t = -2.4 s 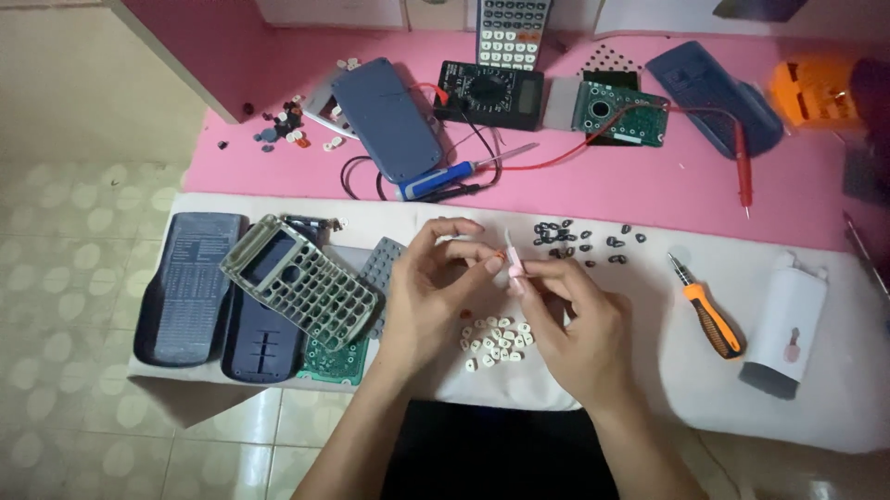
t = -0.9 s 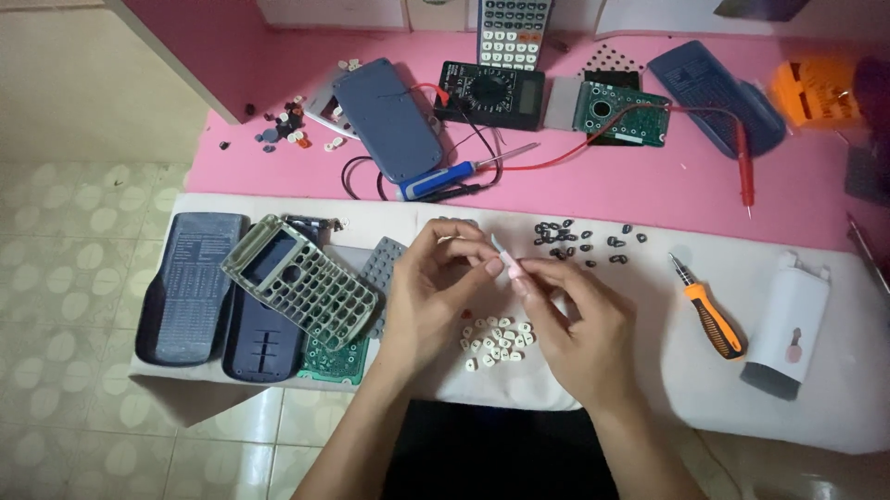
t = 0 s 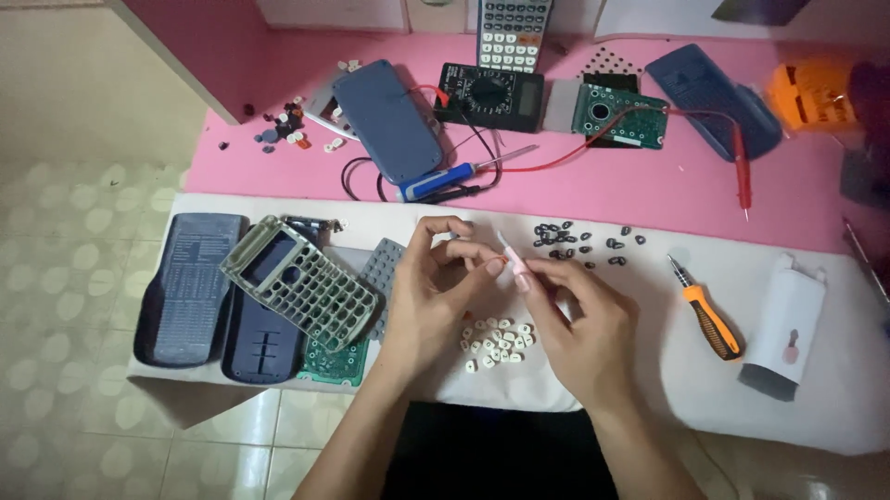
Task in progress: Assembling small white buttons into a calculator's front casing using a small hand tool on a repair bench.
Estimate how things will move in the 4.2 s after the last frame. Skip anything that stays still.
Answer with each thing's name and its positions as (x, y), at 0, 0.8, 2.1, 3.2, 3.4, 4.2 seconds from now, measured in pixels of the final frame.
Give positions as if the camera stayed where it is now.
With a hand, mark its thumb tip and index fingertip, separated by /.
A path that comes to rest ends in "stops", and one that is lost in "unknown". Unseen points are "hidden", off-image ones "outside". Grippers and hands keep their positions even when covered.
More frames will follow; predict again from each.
pink pen-shaped cleaning tool: (521, 269) (536, 260) (552, 256) (542, 267) (528, 268) (524, 284)
small red calculator button: (501, 260) (497, 250) (448, 337) stops
round blue-gray navigation button: hidden hidden (467, 223) (484, 260) (484, 258) (487, 271)
left hand: (499, 264)/(470, 232) (500, 259)/(481, 228) (434, 279)/(442, 270) (496, 269)/(492, 247) (490, 274)/(487, 240) (505, 291)/(492, 258)
right hand: (520, 276)/(527, 267) (533, 265)/(539, 250) (556, 261)/(552, 247) (532, 270)/(537, 252) (522, 274)/(526, 254) (512, 285)/(512, 271)

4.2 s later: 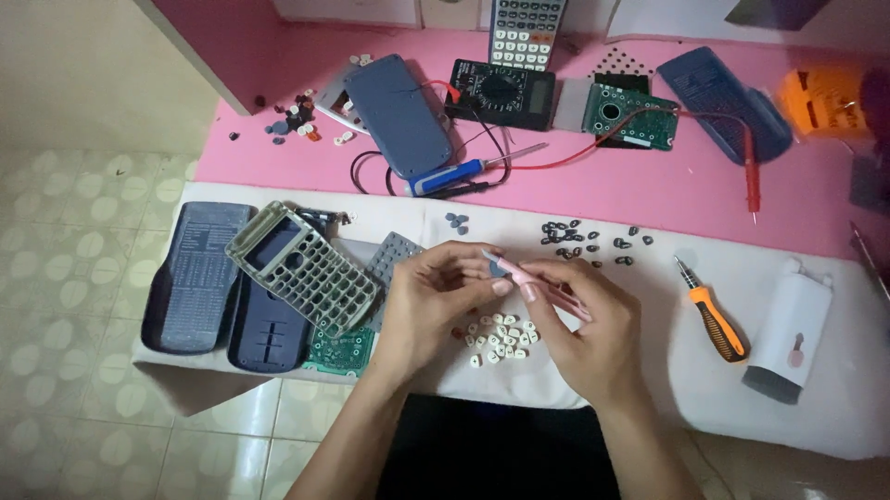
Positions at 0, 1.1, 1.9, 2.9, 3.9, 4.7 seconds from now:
left hand: (514, 290)/(502, 257) (507, 279)/(509, 250) (506, 275)/(509, 252) (502, 284)/(508, 262) (500, 270)/(501, 249) (497, 268)/(505, 250)

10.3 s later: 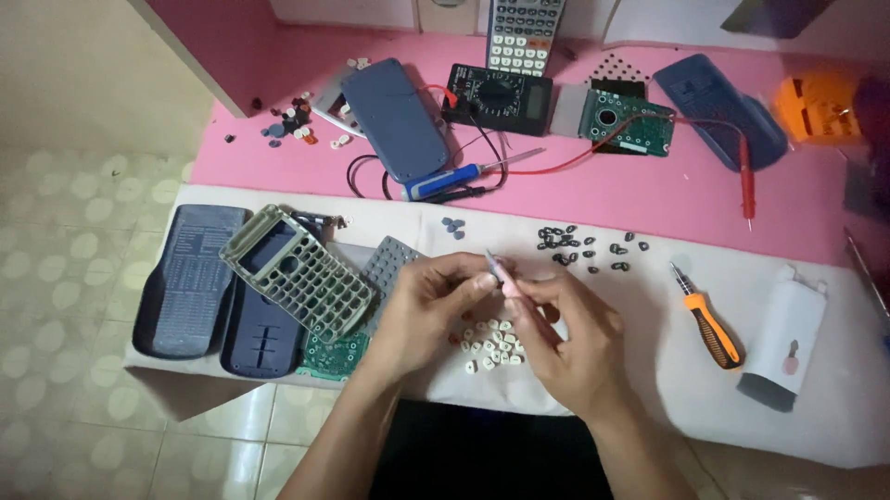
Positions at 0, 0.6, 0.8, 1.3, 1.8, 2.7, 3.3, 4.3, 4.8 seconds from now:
pink pen-shaped cleaning tool: (519, 294) (519, 286) (518, 286) (516, 287) (539, 280) (536, 285) (528, 291) (539, 286) (532, 292)
right hand: (517, 303)/(523, 291) (521, 293)/(527, 287) (520, 296)/(527, 289) (517, 296)/(527, 293) (541, 292)/(543, 276) (531, 285)/(534, 270) (521, 288)/(520, 275) (537, 285)/(537, 273) (530, 297)/(534, 290)

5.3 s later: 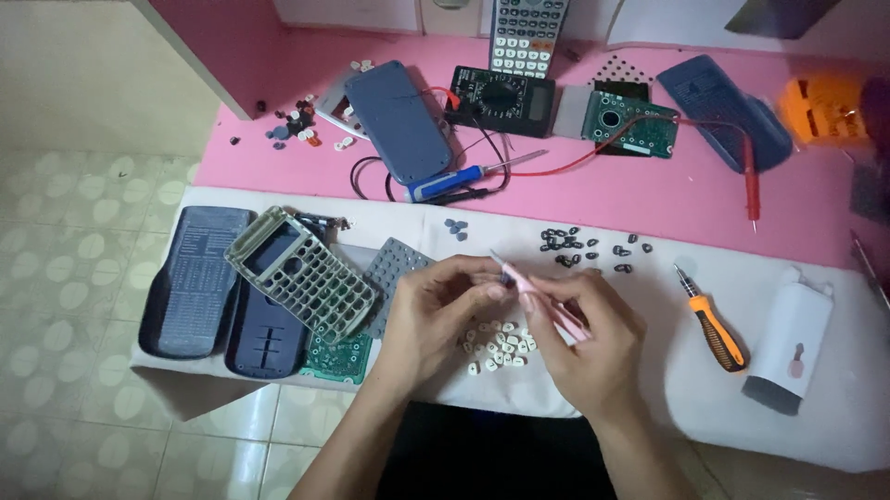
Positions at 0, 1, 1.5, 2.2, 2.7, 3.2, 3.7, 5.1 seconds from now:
pink pen-shaped cleaning tool: (533, 292) (532, 289) (537, 288) (531, 292) (526, 292) (534, 284) (556, 275) (532, 278)
round blue-gray navigation button: (506, 281) (504, 280) (507, 278) (496, 274) (497, 277) (500, 277) (497, 271) (496, 266)
left hand: (503, 288)/(509, 270) (501, 290)/(495, 223) (504, 288)/(496, 216) (493, 281)/(482, 210) (493, 275)/(484, 212) (494, 275)/(483, 210) (489, 269)/(499, 261) (495, 275)/(494, 265)
right hand: (531, 294)/(536, 286) (526, 291)/(535, 285) (530, 287)/(539, 281) (526, 291)/(533, 282) (524, 291)/(527, 284) (529, 284)/(529, 275) (550, 280)/(554, 261) (523, 283)/(519, 262)

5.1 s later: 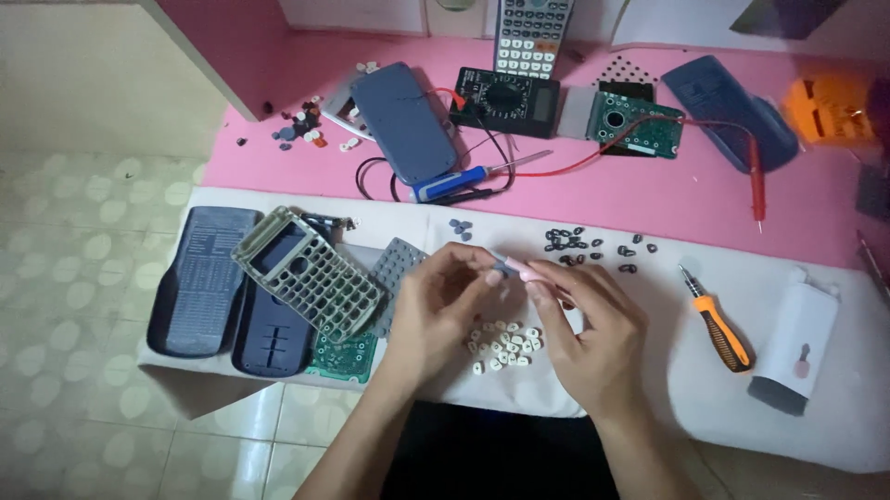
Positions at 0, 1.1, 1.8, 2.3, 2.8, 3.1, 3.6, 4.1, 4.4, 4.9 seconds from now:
right hand: (528, 284)/(524, 264) (528, 295)/(531, 284) (526, 296)/(530, 290) (527, 300)/(529, 293) (526, 296)/(527, 288) (534, 293)/(538, 291) (526, 300)/(531, 294) (530, 289)/(532, 274) (528, 293)/(532, 283) (535, 288)/(536, 271)

